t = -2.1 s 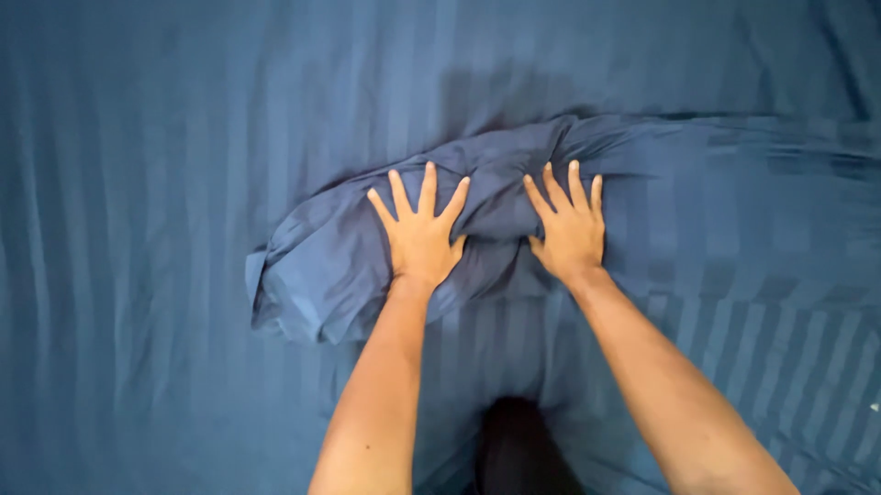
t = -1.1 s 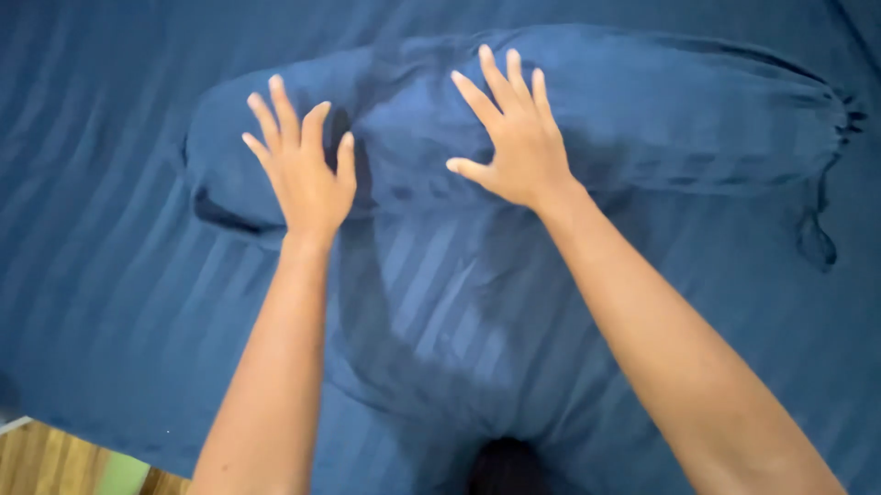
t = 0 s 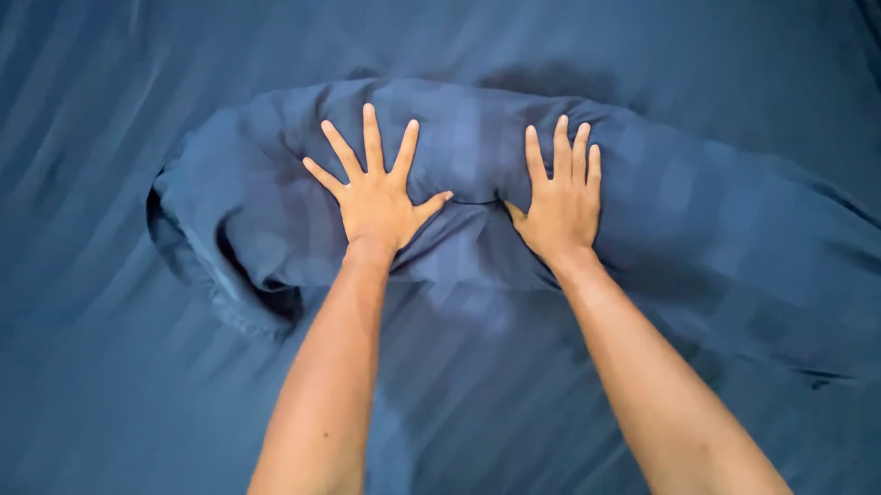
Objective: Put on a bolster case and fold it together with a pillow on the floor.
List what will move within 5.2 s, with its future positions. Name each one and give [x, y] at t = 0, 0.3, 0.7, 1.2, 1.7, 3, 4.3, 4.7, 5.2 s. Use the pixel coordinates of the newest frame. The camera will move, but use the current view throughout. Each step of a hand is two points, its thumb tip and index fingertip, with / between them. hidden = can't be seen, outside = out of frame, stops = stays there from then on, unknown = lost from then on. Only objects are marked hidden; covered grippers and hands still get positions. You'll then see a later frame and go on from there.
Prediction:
bolster in blue striped case: [530, 193] [522, 191] [519, 175] [537, 171] [550, 154] [284, 20] [321, 151] [316, 174] [299, 169]
left hand: [449, 197]/[414, 121] [442, 187]/[412, 114] [441, 170]/[412, 97] [444, 161]/[418, 93] [458, 173]/[436, 116] [190, 44]/outside [245, 152]/[180, 87] [243, 182]/[181, 124] [225, 186]/[164, 129]
right hand: [508, 205]/[529, 130] [502, 195]/[523, 118] [500, 174]/[523, 97] [502, 169]/[521, 89] [531, 164]/[528, 86] [332, 68]/outside [396, 129]/[415, 57] [367, 124]/[385, 55] [337, 123]/[355, 48]

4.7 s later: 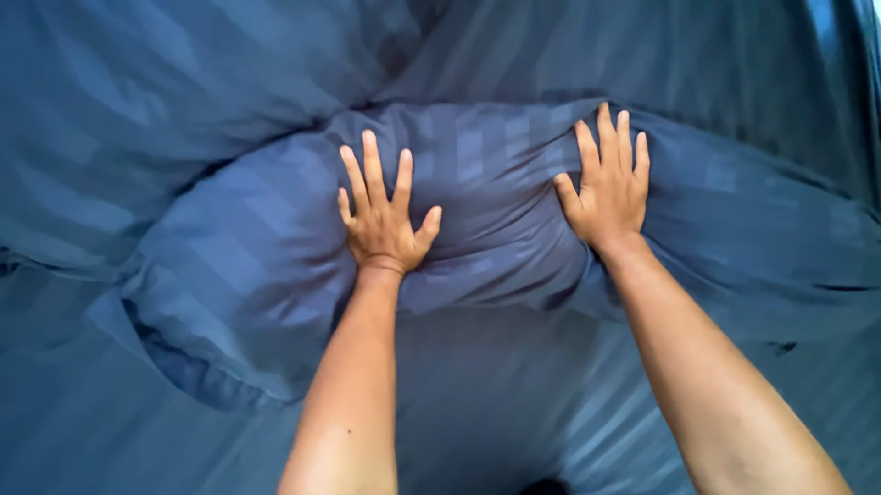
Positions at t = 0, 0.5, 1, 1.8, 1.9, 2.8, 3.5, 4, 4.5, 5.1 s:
bolster in blue striped case: [502, 206] [486, 200] [472, 198] [478, 188] [483, 185] [458, 168] [411, 69] [389, 115] [394, 123] [421, 158]
left hand: [441, 202]/[408, 150] [417, 203]/[386, 151] [409, 202]/[377, 150] [413, 201]/[377, 157] [413, 199]/[377, 157] [408, 227]/[374, 133] [358, 212]/[334, 176] [363, 305]/[255, 261] [337, 358]/[277, 297] [379, 247]/[286, 193]
right hand: [553, 172]/[582, 122] [529, 168]/[558, 112] [520, 165]/[546, 108] [520, 148]/[538, 94] [519, 145]/[535, 91] [571, 189]/[566, 93] outside [376, 204]/[349, 138] [394, 200]/[382, 135] [371, 106]/[375, 10]

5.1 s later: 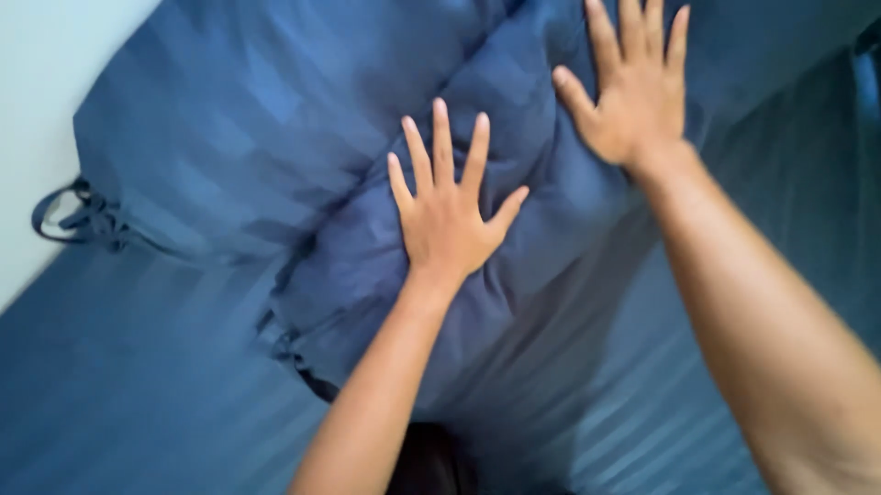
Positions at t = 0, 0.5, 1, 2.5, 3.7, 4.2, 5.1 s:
bolster in blue striped case: [592, 124] [617, 75] [605, 64] [583, 76] [560, 161] [570, 166] [552, 119]
left hand: [524, 188]/[481, 113] [522, 192]/[497, 139] [502, 179]/[481, 134] [493, 177]/[470, 139] [460, 198]/[459, 149] [465, 200]/[461, 144] [468, 203]/[464, 142]
right hand: [557, 72]/outside [549, 77]/outside [588, 49]/outside [534, 113]/[538, 35] [485, 158]/[516, 93] [469, 170]/[510, 104] [537, 156]/[580, 118]

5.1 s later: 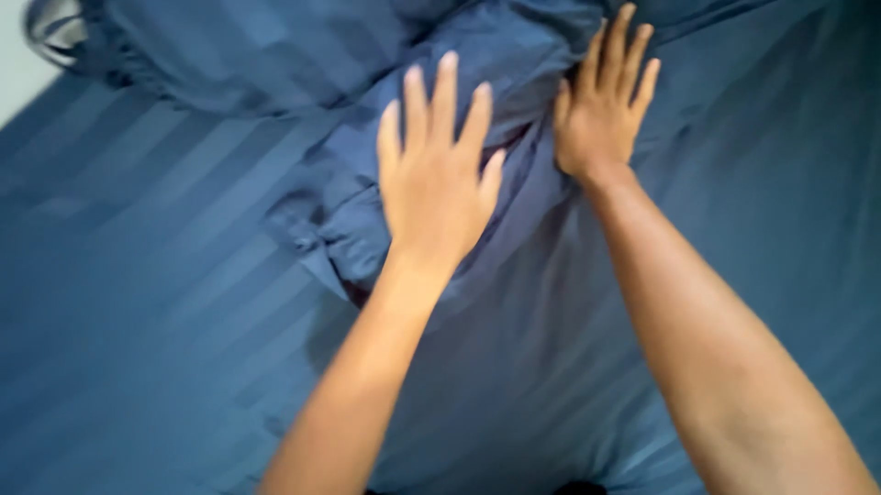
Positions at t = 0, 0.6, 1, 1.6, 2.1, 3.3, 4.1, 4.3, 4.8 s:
bolster in blue striped case: [578, 34] [572, 74] [584, 85] [561, 42] [568, 16] [551, 57] [625, 104] [639, 110] [635, 130]
left hand: [504, 157]/[488, 86] [428, 166]/[395, 106] [365, 217]/[328, 146] [291, 159]/[279, 125] [345, 202]/[310, 108] [367, 147]/[356, 94] [373, 125]/[345, 57] [385, 95]/[388, 49] [398, 153]/[362, 88]
right hand: [560, 86]/[602, 29] [498, 143]/[542, 71] [415, 313]/[427, 218] [446, 205]/[416, 150] [433, 231]/[388, 198] [387, 132]/[347, 91] [489, 145]/[495, 64] [485, 155]/[499, 73] [467, 178]/[485, 97]

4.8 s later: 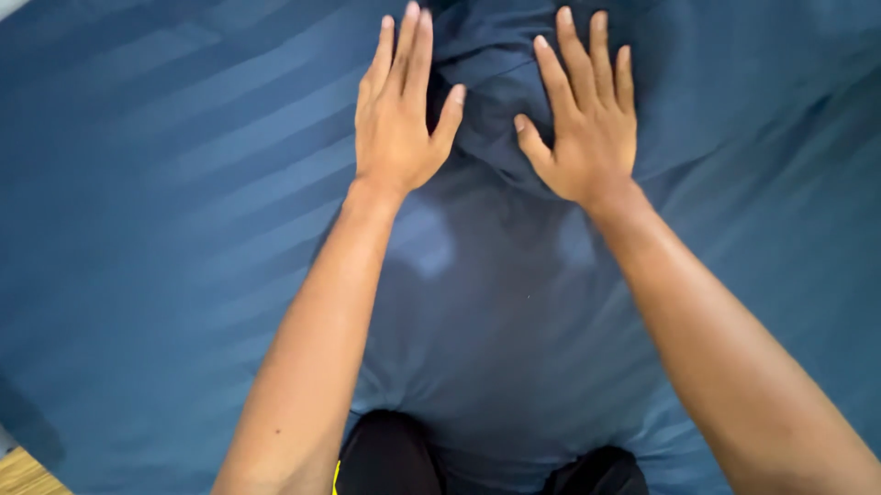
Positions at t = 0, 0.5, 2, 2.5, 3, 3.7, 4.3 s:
bolster in blue striped case: [674, 69] [715, 131] [787, 77] [749, 73] [719, 111] [695, 24] outside
left hand: [456, 94]/[431, 31] [483, 185]/[460, 110] [483, 164]/[463, 82] [469, 156]/[456, 74] [470, 158]/[473, 79] [482, 109]/[474, 27] [443, 102]/[420, 39]
right hand: [515, 119]/[539, 40] [502, 191]/[521, 117] [504, 171]/[526, 96] [490, 161]/[513, 90] [491, 163]/[521, 101] [502, 125]/[534, 50] [503, 166]/[531, 99]

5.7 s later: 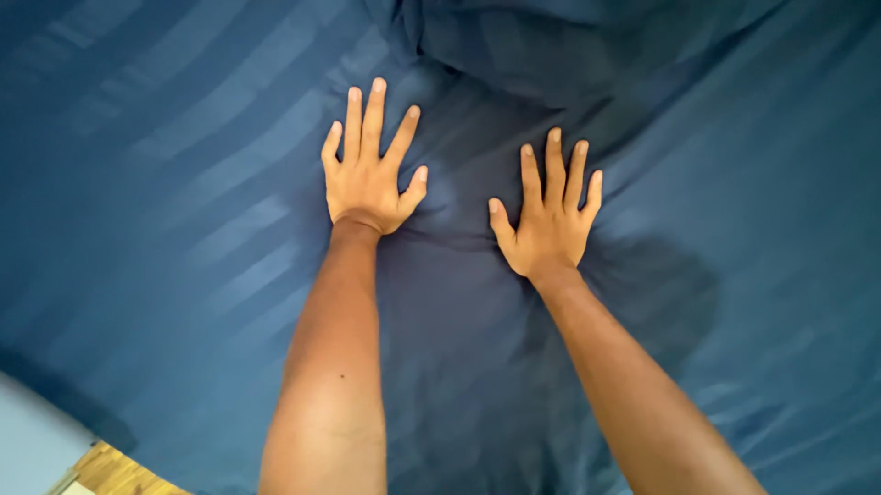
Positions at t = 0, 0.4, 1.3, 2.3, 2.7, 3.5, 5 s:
left hand: [424, 174]/[416, 112] [489, 193]/[486, 135] [513, 226]/[498, 176] [512, 212]/[512, 157] [497, 321]/[505, 275] outside/[703, 464] outside
right hand: [494, 201]/[528, 148] [555, 226]/[594, 177] [584, 241]/[612, 190] [566, 225]/[591, 182] [573, 331]/[602, 289] outside/[741, 473] outside

